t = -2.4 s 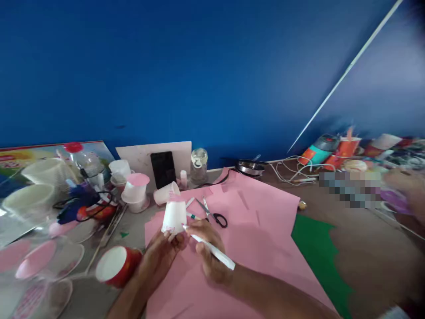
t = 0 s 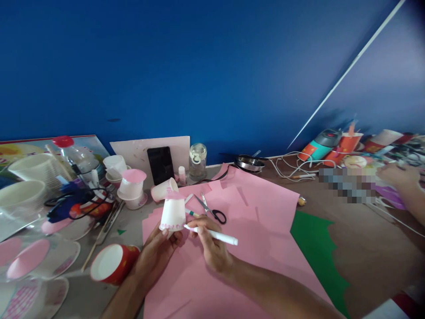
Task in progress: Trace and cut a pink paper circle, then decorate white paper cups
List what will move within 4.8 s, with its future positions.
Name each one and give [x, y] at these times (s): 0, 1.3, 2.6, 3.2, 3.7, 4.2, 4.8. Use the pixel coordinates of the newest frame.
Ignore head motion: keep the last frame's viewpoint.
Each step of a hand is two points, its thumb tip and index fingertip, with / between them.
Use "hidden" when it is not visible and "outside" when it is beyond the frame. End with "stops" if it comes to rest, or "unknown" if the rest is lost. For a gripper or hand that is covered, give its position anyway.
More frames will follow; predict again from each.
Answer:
white marker with pink tip: [212, 234] [211, 234] [212, 233] [214, 227] [206, 235] [198, 243] [210, 240]
left hand: [170, 226]/[176, 224] [169, 226]/[174, 226] [167, 225]/[174, 226] [164, 225]/[175, 225] [164, 225]/[175, 226] [163, 220]/[175, 219] [166, 224]/[173, 226]
right hand: [200, 225]/[188, 230] [198, 225]/[190, 232] [199, 224]/[191, 231] [206, 219]/[197, 209] [194, 229]/[193, 211] [188, 238]/[184, 219] [203, 239]/[188, 223]

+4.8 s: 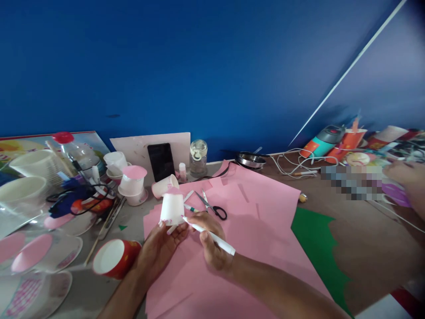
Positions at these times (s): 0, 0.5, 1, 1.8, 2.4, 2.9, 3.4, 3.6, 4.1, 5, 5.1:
left hand: [167, 220]/[173, 222] [170, 222]/[174, 216] [170, 223]/[175, 215] [170, 223]/[175, 214] [170, 223]/[175, 216] [169, 221]/[175, 217] [168, 221]/[172, 225] [167, 220]/[175, 217] [167, 219]/[177, 215] stops
right hand: [203, 234]/[189, 219] [196, 233]/[185, 226] [196, 233]/[185, 226] [196, 231]/[185, 227] [195, 233]/[185, 229] [200, 224]/[189, 227] [198, 226]/[188, 228] [200, 226]/[188, 230] [198, 225]/[188, 227] [201, 223]/[191, 223] [201, 224]/[190, 222]

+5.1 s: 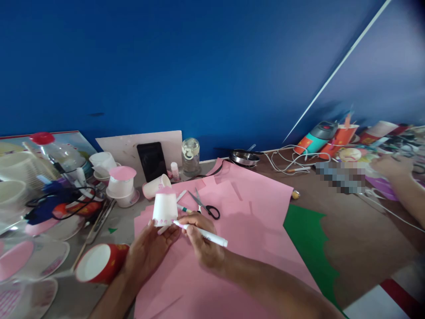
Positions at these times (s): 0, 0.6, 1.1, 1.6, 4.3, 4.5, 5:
right hand: [189, 226]/[179, 224] [188, 230]/[177, 228] [187, 229]/[176, 230] [187, 230]/[175, 229] [186, 233]/[172, 234] [187, 231]/[177, 232] [186, 232]/[175, 232]

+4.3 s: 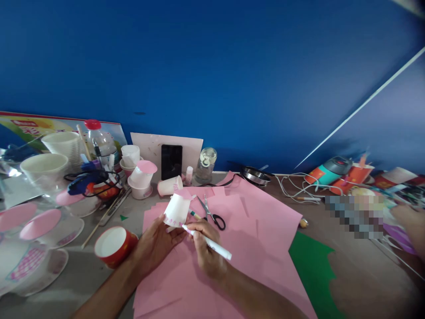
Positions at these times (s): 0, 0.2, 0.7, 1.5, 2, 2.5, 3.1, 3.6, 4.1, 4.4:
right hand: [197, 233]/[185, 230] [198, 231]/[188, 230] [198, 231]/[188, 230] [199, 231]/[189, 229] [201, 233]/[195, 216] [195, 244]/[185, 230] [193, 240]/[185, 231] stops

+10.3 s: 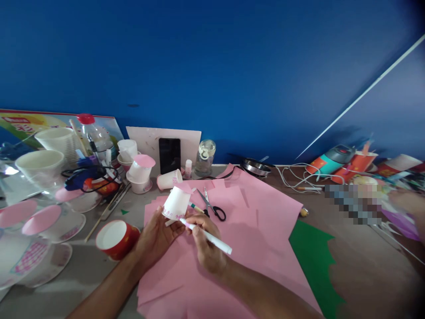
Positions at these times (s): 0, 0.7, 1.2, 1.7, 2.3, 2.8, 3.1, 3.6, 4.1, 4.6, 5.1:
white paper cup with pink base and pink-patterned rim: [177, 202] [178, 201] [178, 202] [177, 202] [176, 200] [181, 208] [184, 211] [195, 206] [194, 211] [193, 215] [177, 201]
white marker with pink tip: [207, 236] [206, 236] [206, 234] [212, 233] [207, 244] [210, 215] [208, 213] [218, 202] [217, 203] [216, 203] [215, 221]
left hand: [167, 204]/[181, 206] [169, 206]/[181, 206] [169, 206]/[180, 206] [167, 205]/[180, 206] [169, 209]/[175, 207] [185, 224]/[176, 203] [189, 228]/[177, 204] [171, 211]/[179, 206] [176, 223]/[184, 209] [182, 223]/[192, 212] [173, 212]/[178, 203]
right hand: [195, 227]/[186, 226] [195, 226]/[186, 226] [195, 225]/[186, 224] [203, 223]/[195, 216] [196, 230]/[192, 214] [197, 211]/[204, 192] [195, 211]/[202, 194] [207, 204]/[203, 189] [207, 207]/[201, 191] [205, 211]/[199, 193] [212, 216]/[207, 198]

